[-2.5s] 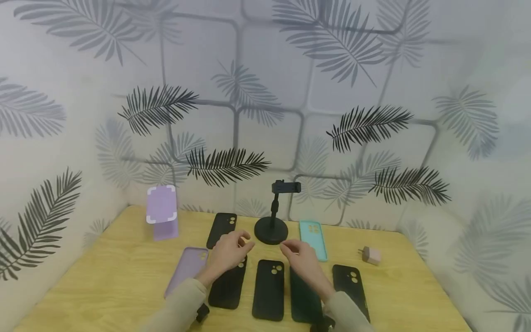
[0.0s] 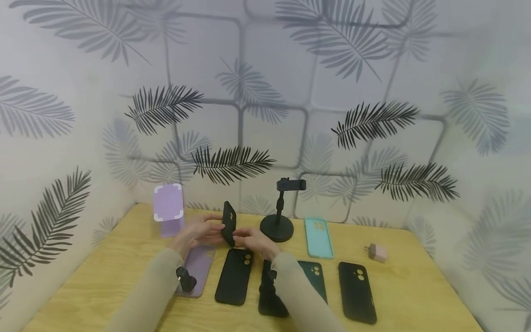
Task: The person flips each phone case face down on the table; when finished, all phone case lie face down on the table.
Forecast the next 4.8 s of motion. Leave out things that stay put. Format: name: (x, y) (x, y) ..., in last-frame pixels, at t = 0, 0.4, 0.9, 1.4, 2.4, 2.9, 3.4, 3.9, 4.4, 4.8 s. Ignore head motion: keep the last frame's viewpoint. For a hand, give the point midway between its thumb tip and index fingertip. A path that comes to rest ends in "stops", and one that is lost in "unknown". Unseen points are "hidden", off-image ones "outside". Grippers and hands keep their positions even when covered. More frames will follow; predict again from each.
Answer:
left hand: (229, 217) (233, 219) (232, 224) (227, 223) (210, 232) (196, 247) (192, 243) (200, 234) (209, 236) (209, 242)
right hand: (237, 229) (234, 224) (245, 221) (243, 228) (230, 240) (215, 260) (212, 259) (210, 257) (206, 247) (209, 253)

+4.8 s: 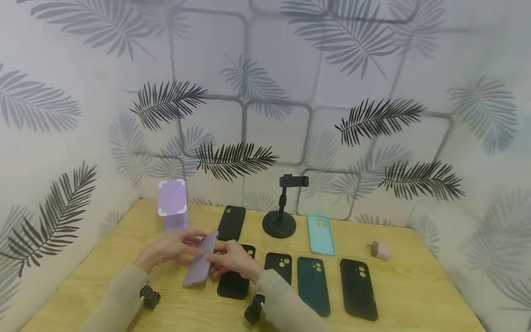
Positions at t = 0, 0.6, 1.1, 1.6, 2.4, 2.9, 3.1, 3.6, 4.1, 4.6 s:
lavender phone case: (201, 259) (203, 262) (199, 264) (201, 272) stops
black phone case: (235, 279) (235, 279) (235, 279) (235, 279) (235, 279) (237, 270) (236, 269) (237, 266) stops
left hand: (212, 237) (206, 240) (203, 241) (207, 234) (231, 248) (232, 244) (234, 238) (241, 238) (246, 241) (245, 246)
right hand: (212, 249) (218, 247) (216, 254) (226, 245) (254, 255) (253, 257) (250, 257) (245, 250) (243, 251) (252, 247)

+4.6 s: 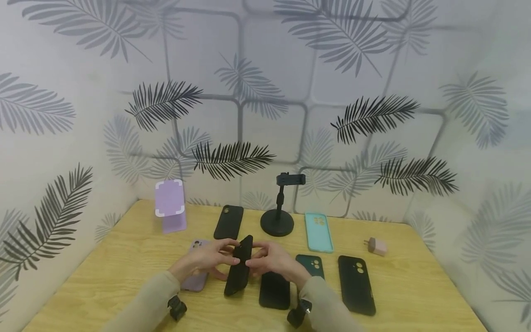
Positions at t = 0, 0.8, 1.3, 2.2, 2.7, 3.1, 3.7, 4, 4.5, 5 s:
black phone case: (239, 266) (235, 270) (239, 277) stops
black phone case: (275, 283) (275, 283) (275, 283) (275, 283) (275, 283) (275, 279) (274, 269) (274, 268) stops
left hand: (244, 245) (236, 246) (239, 240) (261, 246) (268, 250) (267, 247) (271, 242) (274, 241) (276, 247) (274, 251)
right hand: (250, 246) (252, 255) (260, 251) (285, 252) (292, 256) (289, 257) (277, 251) (274, 250) (278, 248) (286, 255)

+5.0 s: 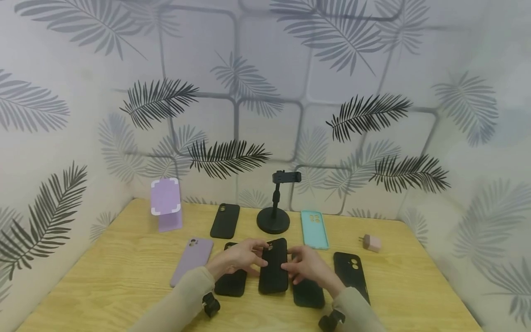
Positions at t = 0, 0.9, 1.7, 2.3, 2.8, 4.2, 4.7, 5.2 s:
dark teal phone case: (308, 289) (308, 289) (308, 289) (307, 279) (308, 273) (311, 272) (314, 275) (312, 276)
left hand: (270, 249) (266, 244) (286, 248) (296, 255) (295, 248) (308, 254) (306, 257) (303, 257)
right hand: (281, 253) (288, 256) (313, 260) (315, 262) (312, 257) (312, 249) (320, 257) (319, 263)

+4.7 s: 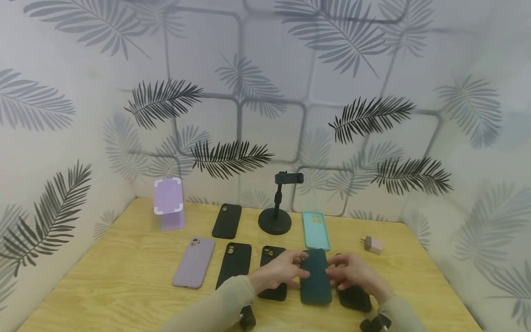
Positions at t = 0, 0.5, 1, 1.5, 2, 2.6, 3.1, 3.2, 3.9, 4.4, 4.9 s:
left hand: (307, 258) (305, 257) (301, 253) (302, 240) (303, 231) (303, 232) (300, 226) (301, 226) (310, 226) (314, 225) (314, 230)
right hand: (321, 258) (320, 264) (321, 261) (321, 249) (324, 236) (327, 236) (324, 233) (324, 232) (316, 224) (316, 224) (321, 222)

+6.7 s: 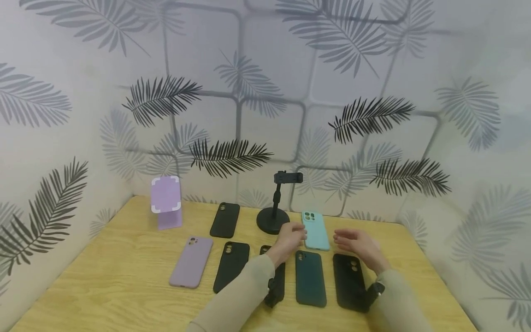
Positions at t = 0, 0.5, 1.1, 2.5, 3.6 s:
black phone case: (351, 282) (351, 282) (351, 282) (342, 276) (349, 275)
left hand: (304, 225) (320, 243) (328, 259) (331, 255) (336, 259)
right hand: (332, 229) (340, 238) (355, 260) (338, 262) (347, 255)

